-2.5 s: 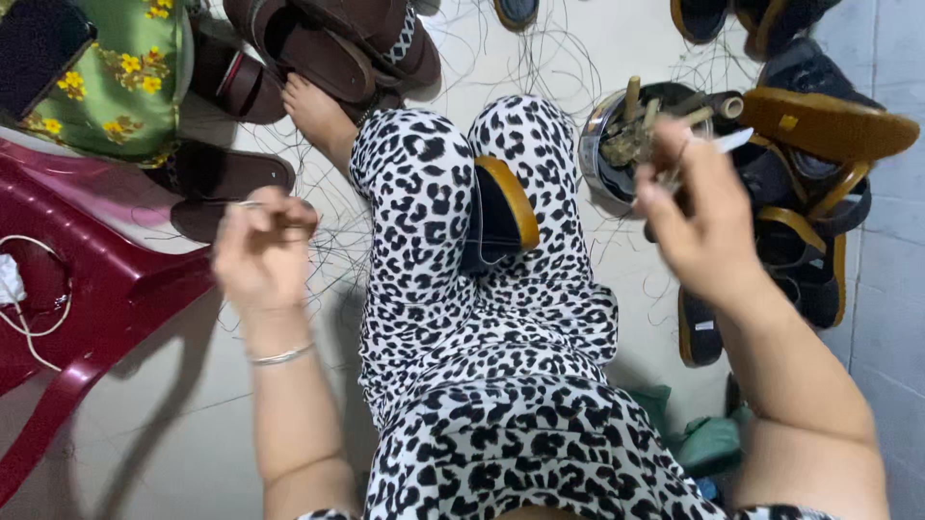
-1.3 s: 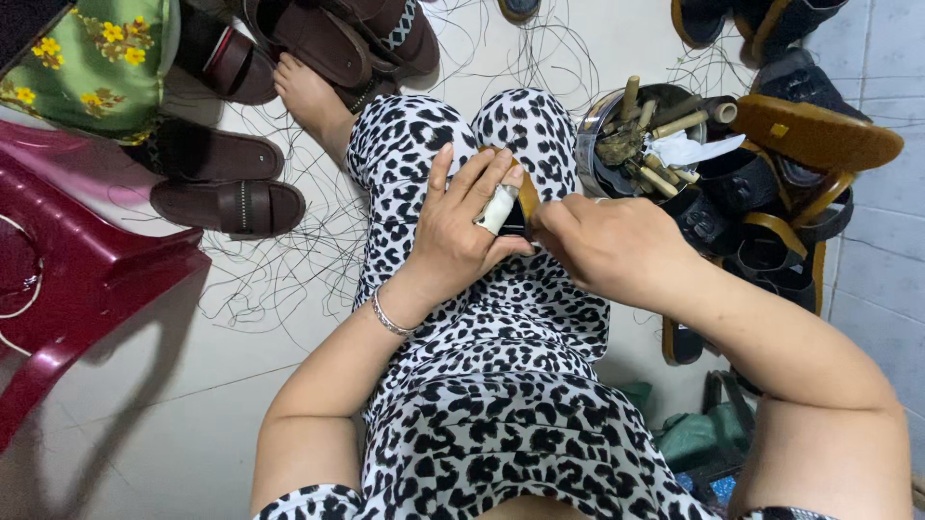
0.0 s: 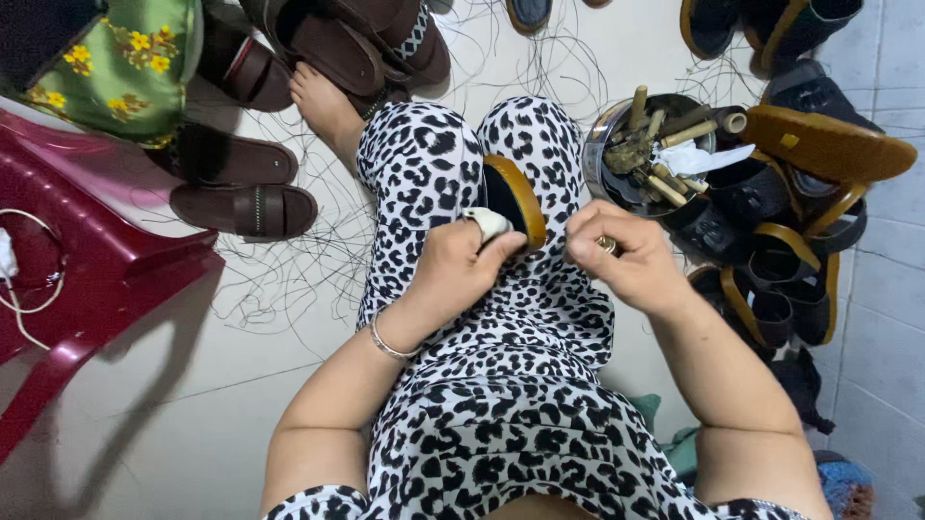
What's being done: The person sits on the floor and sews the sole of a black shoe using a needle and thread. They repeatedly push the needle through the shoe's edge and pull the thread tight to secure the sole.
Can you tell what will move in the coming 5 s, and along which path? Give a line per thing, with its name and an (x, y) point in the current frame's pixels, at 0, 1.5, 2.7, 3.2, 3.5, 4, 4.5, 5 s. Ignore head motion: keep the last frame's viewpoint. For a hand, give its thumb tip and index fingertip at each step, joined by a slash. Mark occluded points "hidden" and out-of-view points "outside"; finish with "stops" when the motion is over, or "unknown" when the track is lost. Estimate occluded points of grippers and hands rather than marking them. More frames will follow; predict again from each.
sewing awl needle: (606, 246) (583, 266) (559, 236) (554, 230) (552, 226) (551, 229) (649, 230) (612, 258)
black sewing thread: hidden (503, 233) (513, 236) (514, 236) (515, 235) (516, 235) (566, 233) (551, 245)
left hand: (518, 243)/(501, 249) (271, 145)/(323, 149) (518, 240)/(471, 165) (549, 250)/(521, 175) (544, 249)/(520, 175) (516, 247)/(521, 236) (506, 222)/(504, 200) (489, 219)/(488, 196)
right hand: (571, 246)/(564, 257) (595, 211)/(577, 259) (592, 245)/(557, 230) (617, 251)/(563, 218) (552, 228)/(558, 214) (559, 232)/(546, 208) (614, 250)/(593, 211) (568, 256)/(566, 246)

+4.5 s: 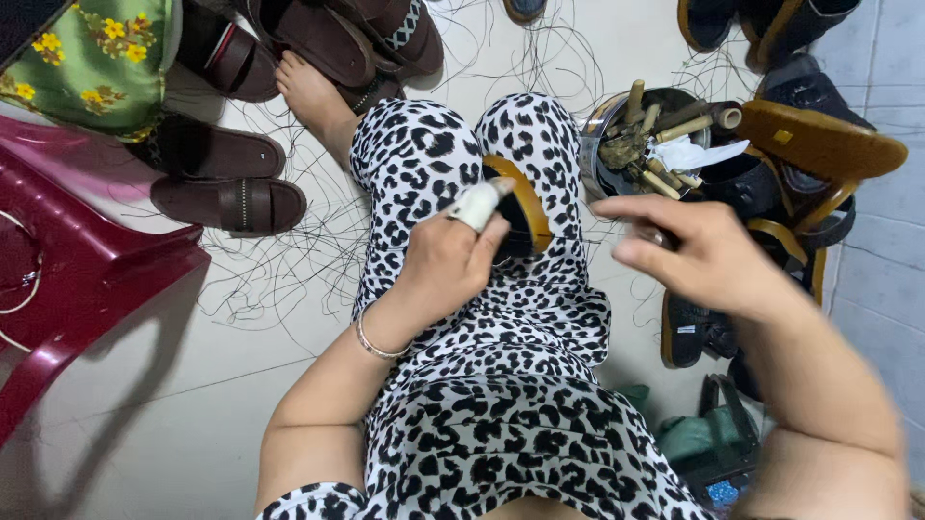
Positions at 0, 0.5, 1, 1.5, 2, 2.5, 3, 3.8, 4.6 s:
sewing awl needle: (650, 235) (612, 263) (605, 260) (597, 257) (590, 254) (625, 205) (558, 233) hidden hidden
black sewing thread: (567, 237) (550, 249) (501, 252) (500, 244) (500, 235) (502, 235) (505, 235) hidden hidden
left hand: (505, 225)/(503, 202) (488, 222)/(487, 198) (493, 254)/(510, 234) (461, 279)/(475, 280) (293, 154)/(354, 170) (470, 243)/(472, 217) (430, 198)/(373, 142) (550, 255)/(516, 182) (529, 247)/(525, 238)
right hand: (615, 255)/(593, 214) (568, 260)/(566, 250) (535, 266)/(512, 256) (704, 137)/(704, 116) (604, 196)/(588, 242) (585, 223)/(575, 162) (593, 251)/(548, 222) (564, 239)/(561, 221) (615, 255)/(577, 223)

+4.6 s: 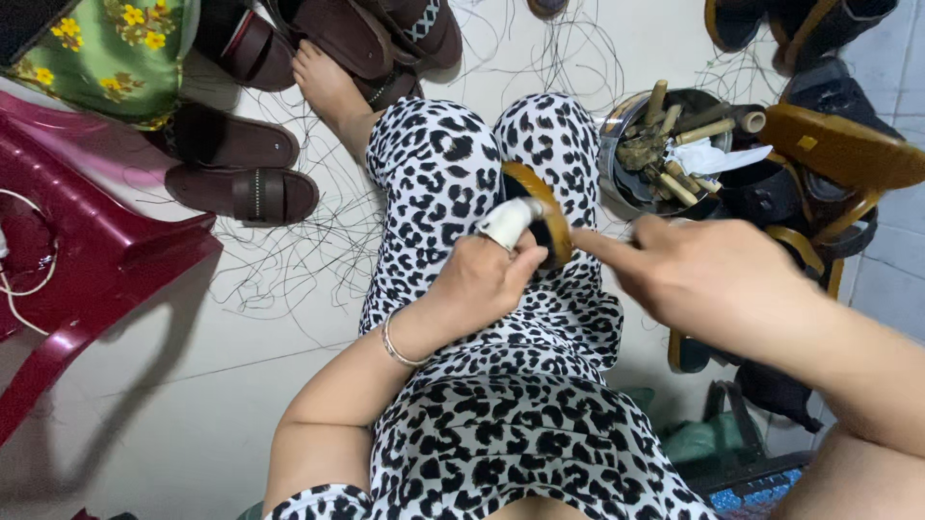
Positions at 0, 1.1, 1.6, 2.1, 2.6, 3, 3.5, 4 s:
black sandal with tan sole: (536, 211) (523, 217) (523, 217) (523, 217) (518, 239) (533, 215) (533, 181) (534, 180)
sewing awl needle: hidden hidden hidden (599, 241) (530, 153) (598, 205) (679, 210) (583, 275)
black sewing thread: hidden (521, 246) (432, 215) (509, 248) hidden hidden hidden (540, 272)
left hand: (540, 253)/(536, 244) (484, 266)/(482, 275) (329, 225)/(390, 219) (351, 156)/(397, 163) (376, 224)/(411, 244) (368, 239)/(403, 261) (364, 212)/(338, 196) (556, 289)/(555, 199)
right hand: (628, 265)/(590, 232) (771, 92)/(764, 113) (570, 250)/(555, 216) (606, 169)/(603, 223) (508, 167)/(507, 141) (576, 204)/(572, 177) (633, 210)/(665, 145) (601, 296)/(577, 266)

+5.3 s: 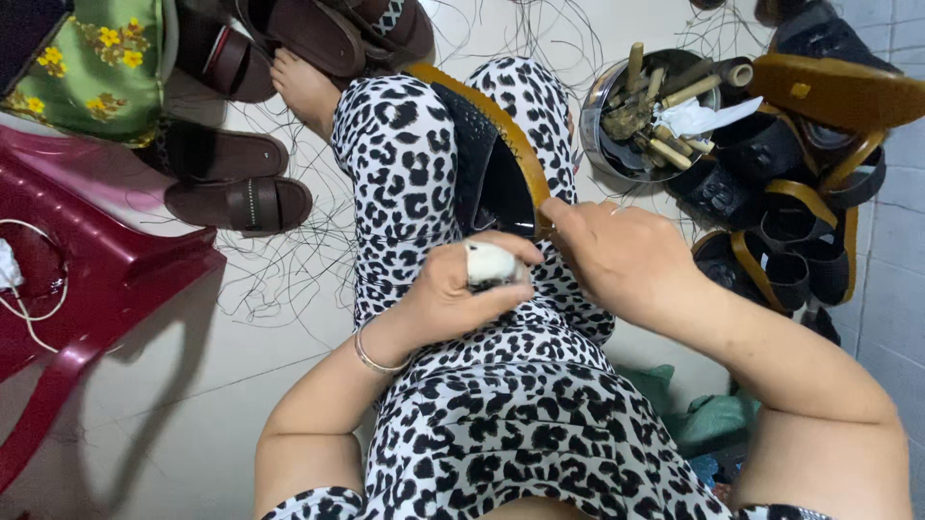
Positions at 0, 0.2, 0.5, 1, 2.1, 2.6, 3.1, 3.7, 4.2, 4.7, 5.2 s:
sewing awl needle: (552, 234) (555, 232) (552, 232) hidden (599, 278) (836, 140) (740, 195) (612, 269) (595, 245) (568, 237) (547, 224)
black sewing thread: hidden hidden hidden hidden (538, 261) (452, 243) (350, 222) (444, 229) (489, 233) (513, 238) (535, 235)
left hand: (534, 285)/(536, 254) (518, 257)/(504, 252) (531, 289)/(534, 267) (519, 236)/(524, 205) (498, 212)/(490, 219) (469, 255)/(453, 269) (271, 177)/(319, 159) (548, 256)/(531, 212) (282, 186)/(262, 180) (542, 255)/(520, 160) (550, 251)/(518, 157)
right hand: (568, 241)/(551, 209) (562, 237)/(548, 204) (555, 237)/(544, 209) (634, 268)/(584, 232) (561, 278)/(550, 292) (793, 114)/(793, 115) (566, 272)/(553, 260) (567, 250)/(559, 271) (595, 251)/(573, 213) (592, 253)/(558, 230) (592, 244)/(559, 215)

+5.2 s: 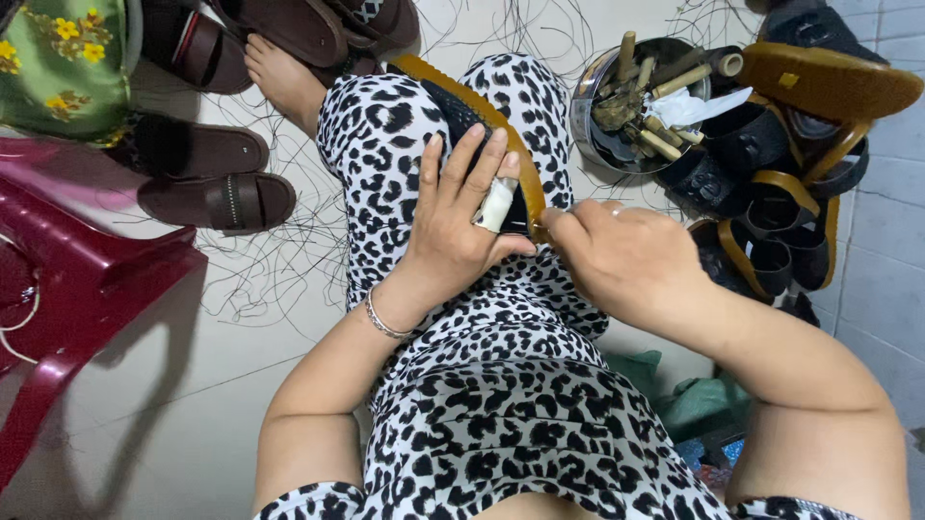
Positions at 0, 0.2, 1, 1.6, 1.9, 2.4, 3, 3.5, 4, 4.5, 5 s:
black sandal with tan sole: (496, 147) (494, 161) (494, 161) (494, 161) (494, 161) (494, 161) (494, 161) (494, 161) (500, 161) (496, 145) (497, 166)
sewing awl needle: (542, 225) (542, 232) (647, 246) (599, 268) (597, 246) (587, 249) (612, 240) (647, 215) (566, 240) (564, 231) (550, 233)
black sewing thread: (531, 239) (540, 238) (579, 234) (537, 269) (541, 262) (546, 251) (553, 238) (322, 214) (507, 241) (530, 239) (553, 237)
left hand: (546, 254)/(512, 157) (525, 245)/(499, 197) (491, 223)/(491, 195) (479, 248)/(480, 205) (469, 247)/(489, 222) (438, 248)/(470, 263) (336, 199)/(383, 179) (244, 195)/(264, 213) (521, 258)/(478, 165) (552, 257)/(521, 165) (523, 285)/(530, 258)
right hand: (587, 245)/(555, 216) (552, 238)/(554, 221) (660, 262)/(626, 228) (560, 277)/(539, 274) (571, 213)/(566, 222) (554, 241)/(544, 218) (616, 189)/(601, 237) (634, 232)/(631, 171) (599, 262)/(558, 229) (582, 247)/(567, 222) (568, 238)/(554, 213)

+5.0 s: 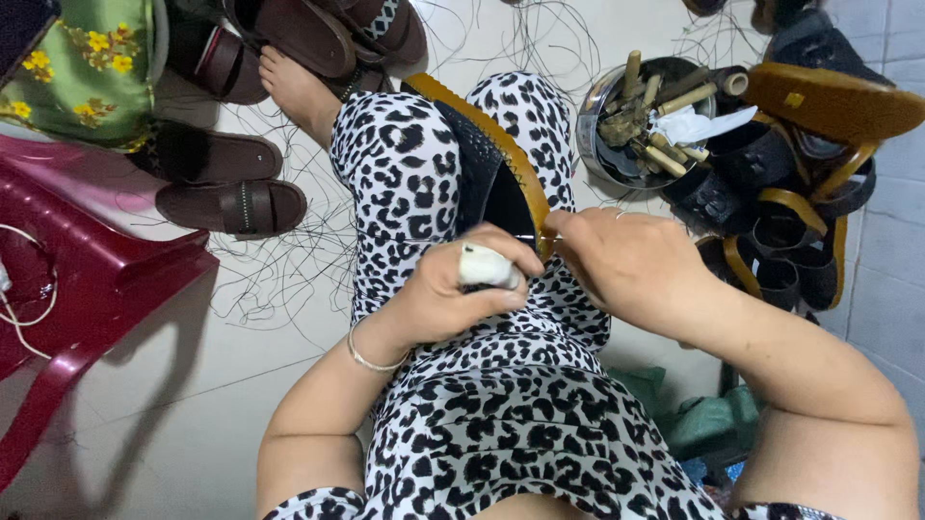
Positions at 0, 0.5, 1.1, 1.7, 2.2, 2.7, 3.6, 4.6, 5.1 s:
sewing awl needle: (551, 240) (645, 252) hidden hidden (595, 254) (645, 181) (556, 235) (652, 240) (620, 284)
black sewing thread: (554, 243) (576, 242) (515, 258) (508, 255) (503, 251) hidden hidden (576, 233) (557, 281)
left hand: (523, 290)/(530, 263) (505, 236)/(512, 211) (509, 267)/(518, 241) (459, 262)/(484, 259) (329, 177)/(382, 187) (370, 224)/(374, 223) (549, 257)/(516, 173) (505, 225)/(506, 197) (489, 244)/(493, 216)
right hand: (569, 244)/(555, 220) (662, 275)/(632, 237) (551, 270)/(526, 262) (611, 185)/(611, 151) (607, 191)/(602, 243) (616, 206)/(613, 141) (610, 251)/(566, 224) (663, 266)/(636, 214) (575, 291)/(551, 290)

